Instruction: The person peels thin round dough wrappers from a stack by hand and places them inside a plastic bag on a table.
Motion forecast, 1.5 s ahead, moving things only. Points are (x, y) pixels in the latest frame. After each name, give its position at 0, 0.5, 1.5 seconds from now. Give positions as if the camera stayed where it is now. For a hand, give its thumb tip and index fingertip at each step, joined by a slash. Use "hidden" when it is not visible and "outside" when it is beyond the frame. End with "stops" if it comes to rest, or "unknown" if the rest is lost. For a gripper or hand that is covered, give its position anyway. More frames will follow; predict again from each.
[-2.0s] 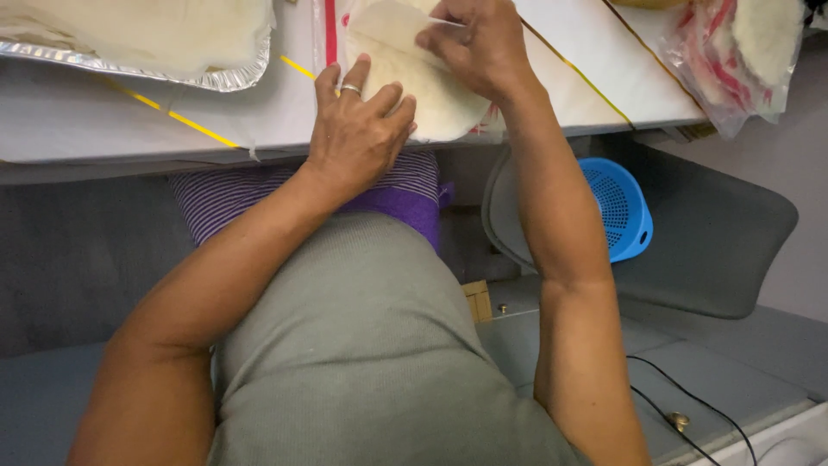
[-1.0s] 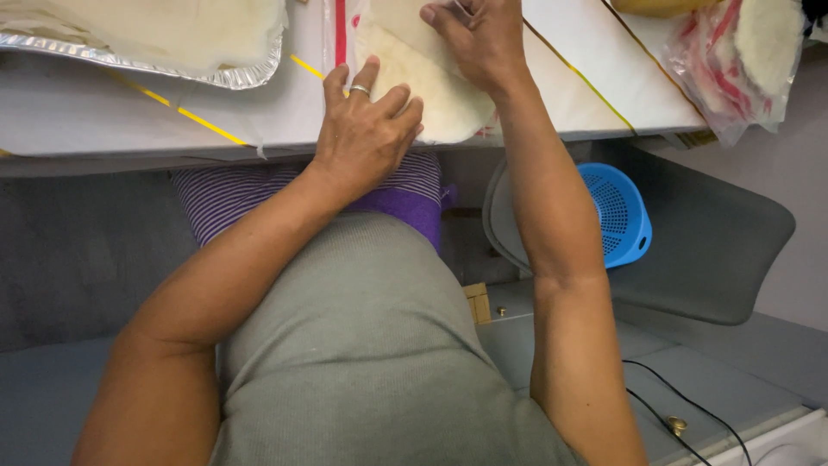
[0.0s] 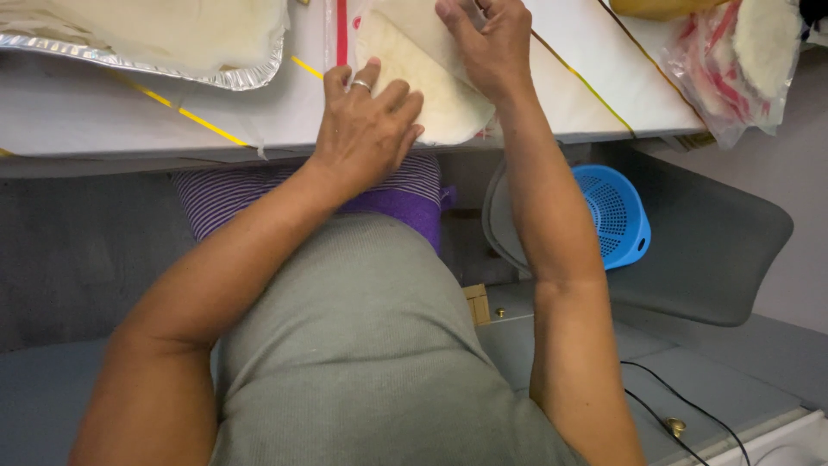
left hand: (418, 125)/(408, 101) (422, 126)/(409, 73) (425, 126)/(411, 77)
right hand: (441, 4)/(448, 14) (440, 13)/(491, 34) outside/(494, 28)

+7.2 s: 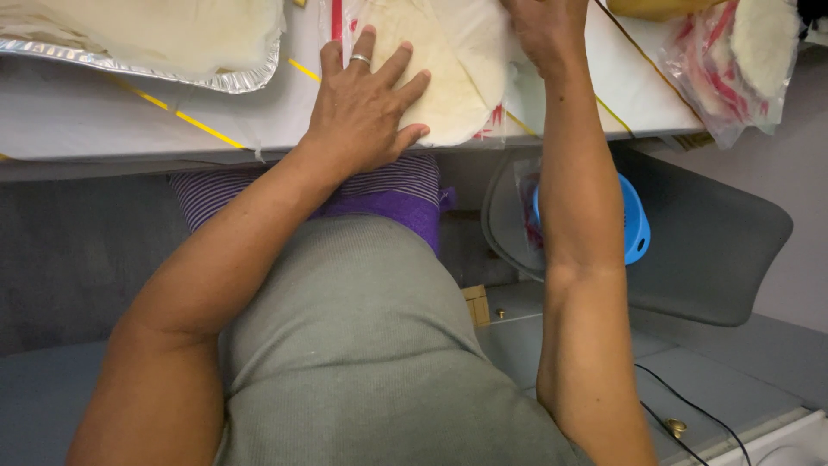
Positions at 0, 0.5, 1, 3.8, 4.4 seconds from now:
thin round dough wrapper: hidden hidden (485, 36) (503, 47) (512, 50)
left hand: (426, 131)/(423, 72) (426, 131)/(423, 73) (425, 133)/(420, 77) (430, 91)/(417, 25) (429, 92)/(417, 26)

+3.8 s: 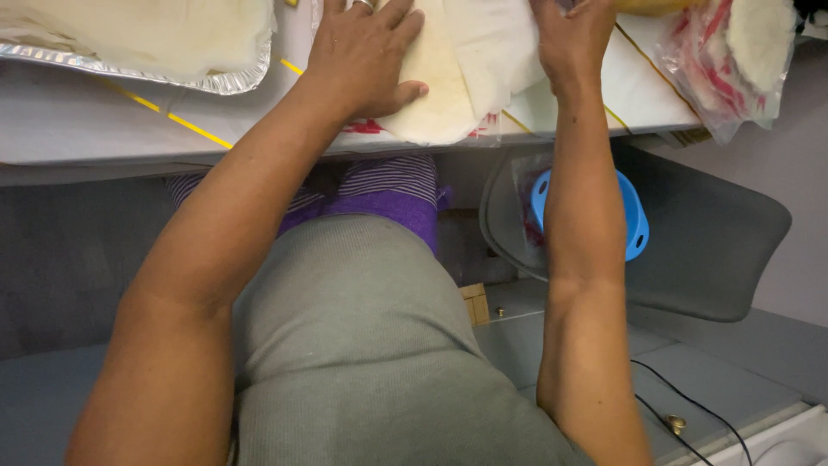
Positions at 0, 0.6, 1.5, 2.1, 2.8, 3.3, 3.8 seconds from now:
thin round dough wrapper: (497, 45) (506, 48) (530, 58) (552, 61) (601, 66) (552, 107) (436, 136)
left hand: (424, 91)/(410, 24) (424, 92)/(410, 25) (423, 92)/(409, 27) (423, 92)/(408, 27) (425, 92)/(411, 26) (446, 110)/(448, 6) (414, 166)/(421, 113)
right hand: outside (553, 3)/(570, 37) (591, 22)/(605, 65) (618, 30)/(618, 68) (685, 23)/(685, 58) (577, 55)/(584, 61) (466, 107)/(476, 101)

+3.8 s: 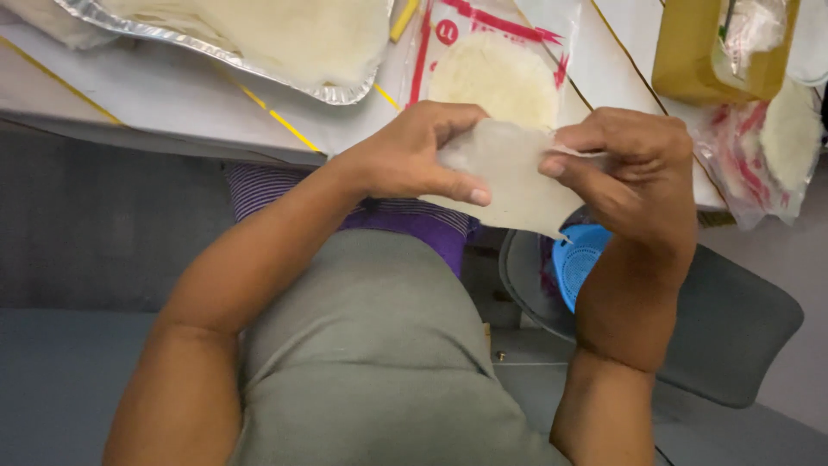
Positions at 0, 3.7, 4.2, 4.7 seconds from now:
thin round dough wrapper: (511, 175) outside outside outside
left hand: (490, 195)/(499, 153) (251, 69)/(204, 22) (245, 71)/(189, 6) (247, 78)/(192, 15)
right hand: (541, 155)/(552, 152) outside outside outside

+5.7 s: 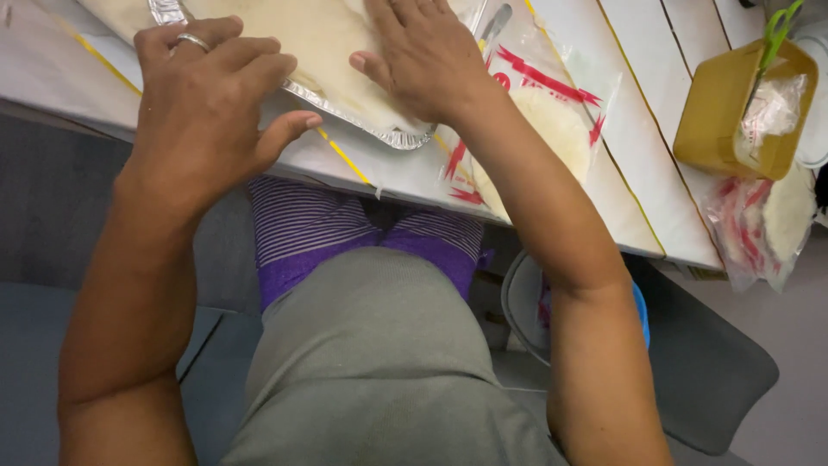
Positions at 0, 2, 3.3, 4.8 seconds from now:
thin round dough wrapper: (343, 45) (371, 69) (371, 69) hidden
thin round dough wrapper: hidden hidden (540, 158) (524, 176)
stack of round dough wrappers: (543, 140) (543, 140) (540, 163) (526, 181)
left hand: (319, 122)/(284, 75) (312, 130)/(275, 71) (458, 258)/(467, 229) (472, 215)/(467, 214)
right hand: (354, 57)/outside (445, 29)/(458, 20) (516, 236)/(536, 193) (508, 231)/(514, 225)

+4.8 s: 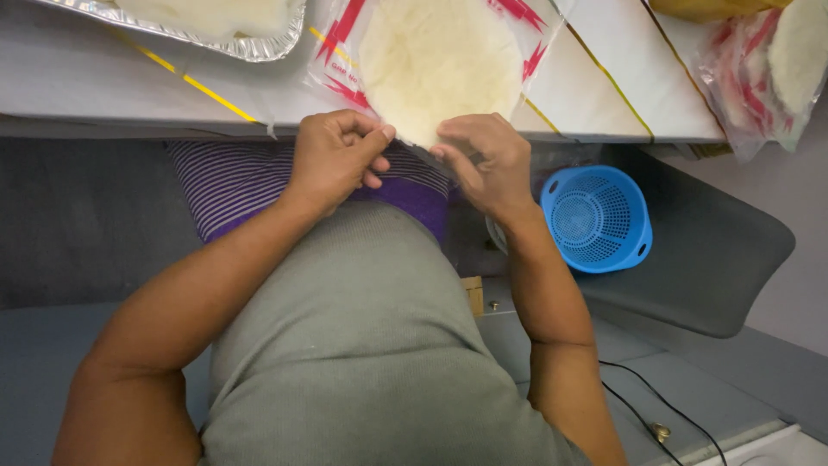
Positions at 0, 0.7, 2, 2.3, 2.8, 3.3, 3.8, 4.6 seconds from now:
thin round dough wrapper: (440, 67) (439, 68) (444, 53) (445, 50) (445, 45) (444, 45) (456, 41) (449, 39)
left hand: (389, 132)/(387, 133) (391, 134)/(392, 132) (426, 171)/(417, 134) (428, 170)/(421, 134) (427, 176)/(416, 120) (422, 178)/(414, 122) (429, 173)/(423, 114) (418, 170)/(417, 114)
right hand: (432, 142)/(438, 132) (419, 142)/(421, 127) (428, 104)/(438, 107) (434, 103)/(444, 103) (429, 93)/(438, 96) (439, 88)/(441, 93) (423, 91)/(434, 94) (426, 82)/(436, 84)

